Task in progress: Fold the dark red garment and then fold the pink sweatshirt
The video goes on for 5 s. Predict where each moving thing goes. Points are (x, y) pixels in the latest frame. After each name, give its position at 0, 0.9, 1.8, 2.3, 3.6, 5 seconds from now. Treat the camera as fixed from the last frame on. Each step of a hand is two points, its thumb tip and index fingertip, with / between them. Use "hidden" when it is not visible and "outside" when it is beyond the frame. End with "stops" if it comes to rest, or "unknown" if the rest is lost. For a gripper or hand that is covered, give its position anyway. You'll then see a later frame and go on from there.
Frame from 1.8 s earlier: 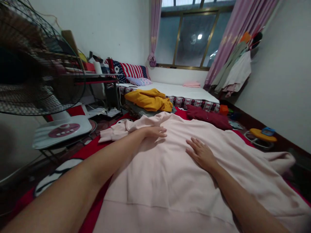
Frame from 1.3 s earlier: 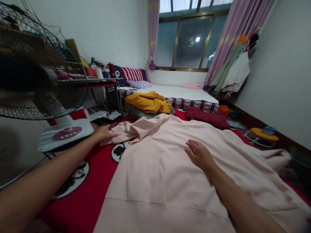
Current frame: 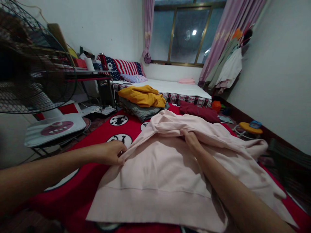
pink sweatshirt: (180, 165) (196, 160) (191, 150) (188, 147) (188, 162) (198, 164)
left hand: (122, 163)/(123, 162) (171, 130)/(173, 123) (170, 134)/(169, 128) (171, 134)/(170, 129) (174, 136)/(170, 128) (177, 137)/(171, 128)
right hand: (180, 128)/(177, 132) (201, 124)/(195, 128) (192, 117)/(193, 116) (165, 112)/(168, 109) (183, 175)/(168, 169) (215, 146)/(220, 135)

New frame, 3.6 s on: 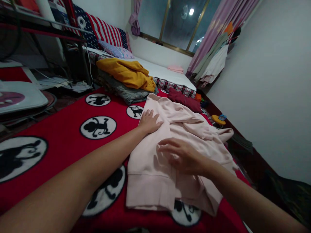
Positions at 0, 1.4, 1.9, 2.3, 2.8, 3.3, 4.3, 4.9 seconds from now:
pink sweatshirt: (177, 146) (181, 147) (181, 146) (181, 147) (179, 148) (182, 143) (184, 145) (181, 149)
left hand: (163, 122)/(158, 114) (165, 123)/(160, 114) (165, 123)/(160, 114) (167, 123)/(159, 114) (142, 102)/(146, 103) (150, 109)/(150, 105) (156, 101)/(154, 97) (155, 131)/(160, 119)
right hand: (171, 157)/(158, 152) (197, 133)/(202, 123) (202, 129)/(202, 128) (211, 98)/(209, 99) (159, 140)/(162, 143) (151, 135)/(154, 141) (149, 140)/(157, 145) (174, 125)/(174, 120)

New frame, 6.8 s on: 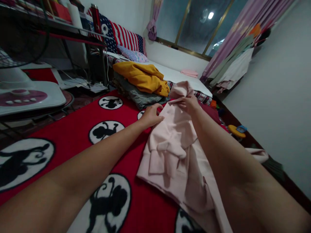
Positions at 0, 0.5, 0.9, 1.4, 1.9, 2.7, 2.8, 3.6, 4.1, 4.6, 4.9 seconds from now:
pink sweatshirt: (190, 149) (198, 154) (202, 157) (206, 159) (199, 153) (201, 154) (202, 155) (197, 157) (190, 151) (191, 144) (189, 145)
left hand: (163, 119)/(163, 110) (168, 127)/(171, 125) (178, 173)/(186, 157) (186, 163)/(189, 154) (171, 137)/(166, 122) (159, 134)/(162, 135) (156, 132)/(159, 133) (178, 141)/(179, 133) stops

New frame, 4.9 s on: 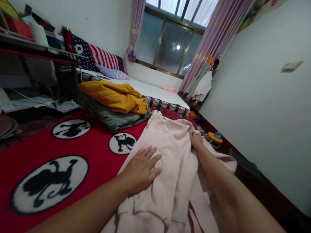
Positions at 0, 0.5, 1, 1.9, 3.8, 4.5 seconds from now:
pink sweatshirt: (173, 168) (176, 175) (175, 173) (177, 215) hidden (152, 174)
left hand: (160, 169)/(162, 156) (147, 153)/(149, 145) (140, 150)/(144, 145) (165, 174)/(179, 169) unknown
right hand: (190, 137)/(191, 133) (159, 230)/(156, 195) outside/(163, 228) (245, 126)/(243, 127) (190, 158)/(190, 153) (177, 122)/(178, 119)

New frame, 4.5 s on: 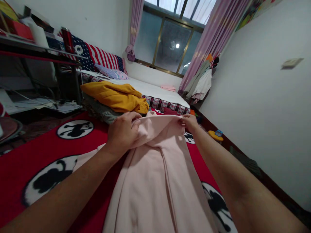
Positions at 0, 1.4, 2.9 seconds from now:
pink sweatshirt: (155, 172) (162, 178) (155, 183)
left hand: (141, 122)/(144, 119) (159, 130)/(161, 131) (128, 165)/(130, 146)
right hand: (178, 121)/(179, 119) (177, 177)/(168, 176) (144, 176)/(145, 158)

